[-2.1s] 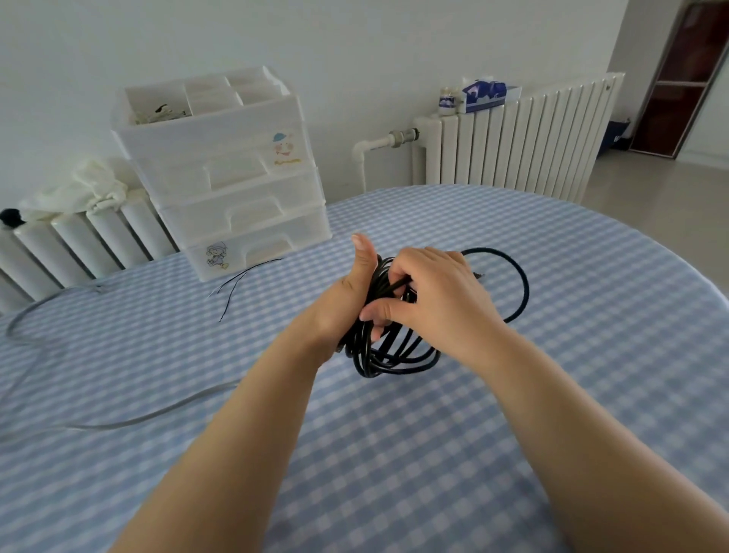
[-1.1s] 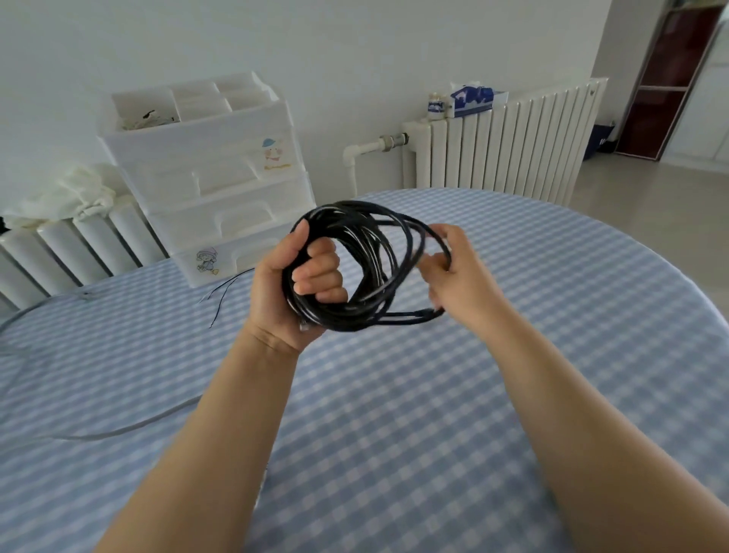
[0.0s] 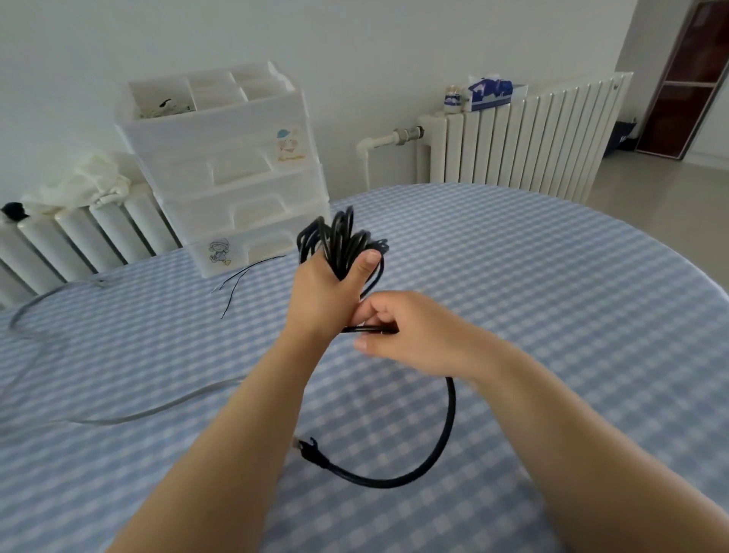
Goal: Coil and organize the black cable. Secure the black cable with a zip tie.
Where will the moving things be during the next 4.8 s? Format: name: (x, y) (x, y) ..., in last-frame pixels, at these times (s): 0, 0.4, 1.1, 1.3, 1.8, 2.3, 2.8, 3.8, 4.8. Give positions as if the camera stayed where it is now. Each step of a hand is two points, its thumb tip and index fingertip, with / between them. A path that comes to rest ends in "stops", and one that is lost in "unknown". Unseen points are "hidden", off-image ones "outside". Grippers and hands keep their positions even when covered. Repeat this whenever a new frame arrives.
black network cable: (344, 257) (397, 329) (392, 288) (388, 287) (391, 278) (393, 273) (392, 278) (394, 279) (243, 257)
left hand: (372, 242)/(354, 279) (419, 290)/(379, 334) (370, 242)/(357, 272) (364, 240)/(358, 273) (362, 229)/(357, 264) (363, 225)/(363, 261) (371, 236)/(376, 262) (375, 261)/(377, 271) (222, 249)/(219, 253)
right hand: (351, 337)/(346, 330) (382, 290)/(403, 273) (435, 229)/(401, 254) (444, 214)/(390, 281) (456, 213)/(387, 247) (410, 251)/(392, 261) (394, 264)/(414, 274) (410, 247)/(394, 267) (310, 314)/(305, 310)

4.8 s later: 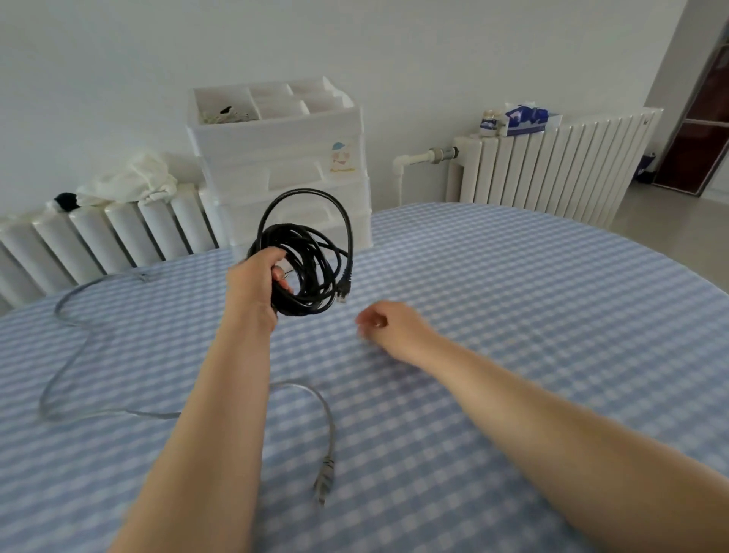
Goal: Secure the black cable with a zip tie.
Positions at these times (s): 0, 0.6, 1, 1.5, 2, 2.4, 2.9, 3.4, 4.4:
black network cable: (301, 265) (259, 270) (251, 264) (272, 279) (345, 320) (345, 318) (353, 329) (355, 342) (369, 355)
thin black twist tie: hidden hidden hidden hidden (316, 243) (334, 265) (318, 271) (331, 272) (369, 275)
left hand: (282, 255)/(279, 259) (245, 264)/(241, 266) (235, 259)/(231, 263) (259, 272)/(257, 274) (344, 286)/(335, 293) (359, 272)/(347, 299) (343, 260)/(345, 306) (361, 272)/(349, 313) (391, 288)/(374, 319)
right hand: (358, 325)/(352, 321) (309, 301)/(293, 300) (295, 295)/(280, 289) (362, 285)/(353, 281) (335, 255)/(338, 265) (352, 276)/(349, 280) (347, 278)/(350, 286) (364, 300)/(364, 278) (361, 319)/(367, 283)

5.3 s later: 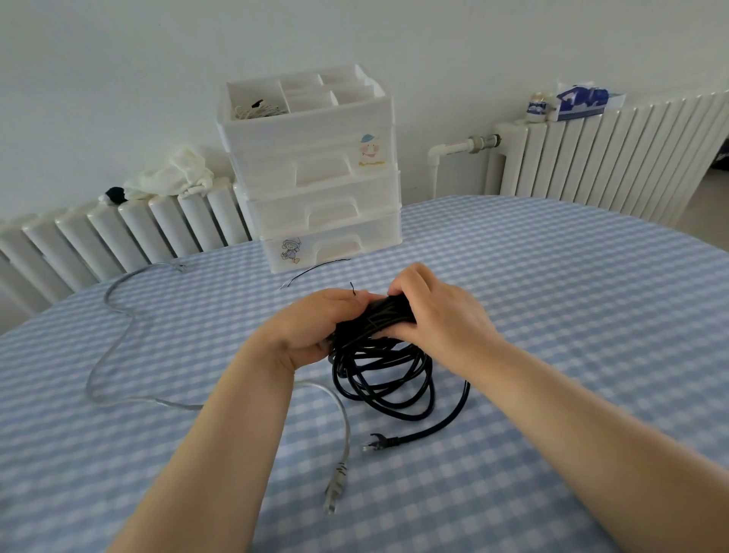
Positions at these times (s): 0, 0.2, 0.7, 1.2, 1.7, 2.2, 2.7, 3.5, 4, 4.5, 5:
black network cable: (382, 356) (382, 356) (386, 361) (389, 374) (402, 378) (404, 385) (404, 391) (448, 335) (502, 255) (456, 285) (486, 311)
thin black twist tie: (359, 306) (367, 320) (374, 322) (378, 331) (393, 332) (389, 325) (379, 350) hidden hidden hidden hidden
left hand: (365, 299)/(391, 311) (366, 298)/(391, 312) (380, 305)/(390, 318) (381, 321)/(390, 334) (394, 328)/(399, 339) (396, 335)/(387, 347) (370, 344)/(385, 355) (472, 312)/(465, 316) (448, 265)/(451, 270) (438, 244)/(436, 263) (462, 269)/(457, 272)
right hand: (372, 326)/(393, 295) (377, 332)/(394, 300) (382, 331)/(393, 304) (365, 359)/(385, 320) (384, 360)/(393, 331) (382, 372)/(403, 334) (381, 370)/(387, 323) (472, 291)/(435, 285) (464, 279)/(467, 294) (498, 260)/(487, 235) (499, 268)/(487, 283)

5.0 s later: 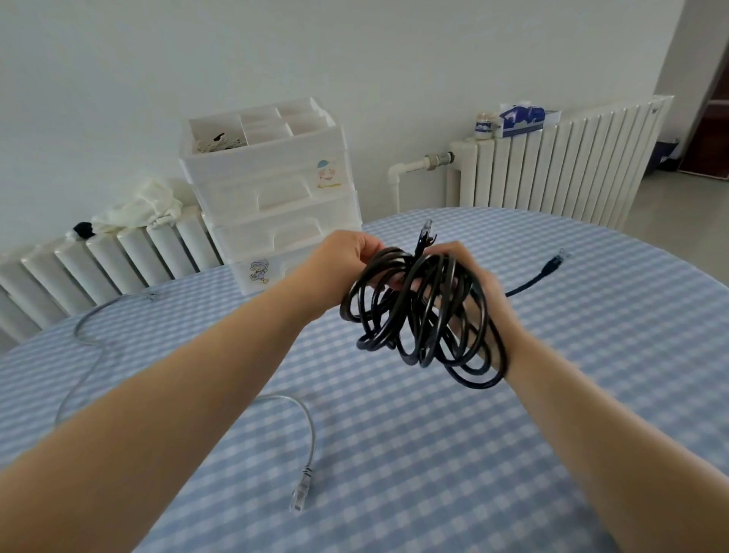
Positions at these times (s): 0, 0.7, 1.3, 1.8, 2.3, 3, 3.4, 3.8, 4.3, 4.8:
black network cable: (421, 310) (436, 264) (400, 296) (404, 288) (400, 311) (393, 303) (396, 300) (397, 300) (400, 303) (408, 337)
thin black twist tie: (281, 284) (281, 284) (281, 284) (281, 284) (281, 284) (281, 284) (302, 274) (317, 292) (347, 312) (326, 331)
left hand: (401, 275)/(397, 278) (397, 264)/(400, 270) (398, 287)/(399, 297) (403, 291)/(401, 291) (400, 292)/(387, 293) (303, 289)/(286, 285) (295, 288)/(277, 287) (300, 296)/(293, 297) (348, 273)/(343, 275) (427, 309)/(432, 262)
right hand: (425, 271)/(417, 286) (407, 304)/(418, 319) (395, 285)/(418, 301) (414, 265)/(415, 297) (407, 276)/(393, 297) (417, 281)/(406, 303) (425, 278)/(408, 296) (425, 278)/(407, 296) (418, 278)/(409, 299) (406, 324)/(405, 310)

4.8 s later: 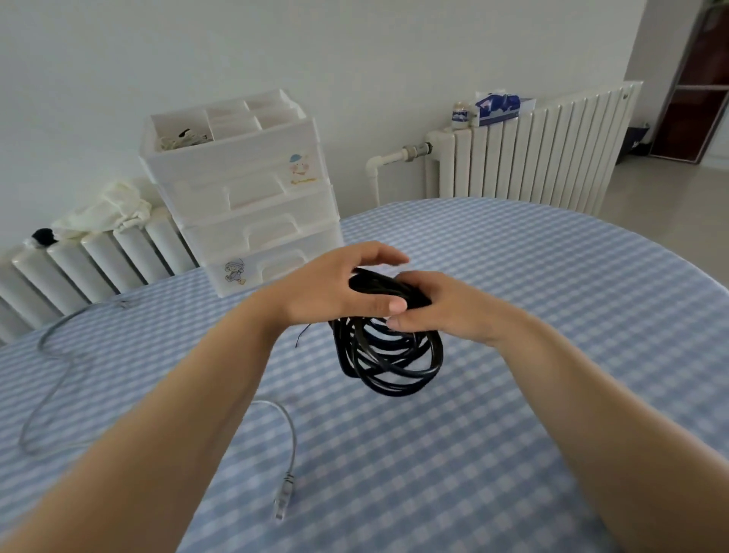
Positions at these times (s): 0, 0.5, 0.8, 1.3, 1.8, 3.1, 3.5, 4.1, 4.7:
black network cable: (387, 334) (383, 314) (385, 310) (387, 279) (387, 279) (378, 339) (386, 348) (355, 320) (296, 300)
left hand: (404, 305)/(409, 256) (374, 305)/(372, 228) (374, 301)/(364, 253) (373, 288)/(367, 270) (373, 271)/(335, 230) (371, 319)/(359, 325) (384, 329)/(382, 324) (344, 306)/(343, 313) (279, 281)/(278, 293)
right hand: (384, 321)/(383, 307) (384, 294)/(381, 282) (389, 290)/(384, 283) (397, 263)/(403, 266) (393, 289)/(392, 289) (373, 340)/(365, 262) (384, 317)/(386, 287) (343, 298)/(354, 268) (342, 303)/(340, 295)

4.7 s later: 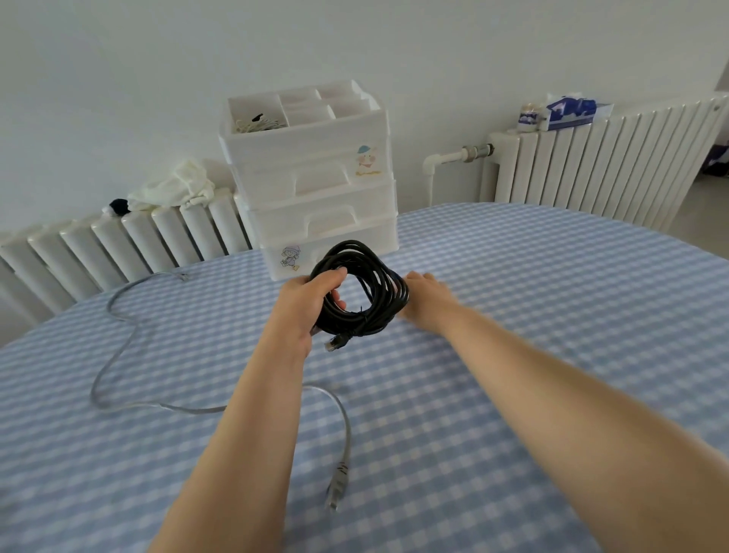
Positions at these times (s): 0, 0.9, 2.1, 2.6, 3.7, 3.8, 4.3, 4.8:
black network cable: (359, 292) (398, 318) (419, 359) (450, 341) (452, 355) (448, 349) (443, 351) (430, 357)
thin black twist tie: hidden (367, 271) (376, 298) (421, 328) (434, 297) (432, 294) (431, 303) (423, 303)
left hand: (345, 271)/(342, 283) (389, 270)/(393, 302) (419, 312)/(415, 319) (455, 317)/(446, 298) (457, 319)/(448, 303) (453, 313)/(443, 298) (459, 321)/(447, 299) (440, 327)/(439, 300)
right hand: (398, 300)/(394, 291) (386, 290)/(396, 309) (407, 330)/(422, 324) (441, 290)/(432, 295) (439, 260)/(436, 252) (441, 249)/(435, 253) (435, 294)/(424, 311) (430, 335)/(435, 328)

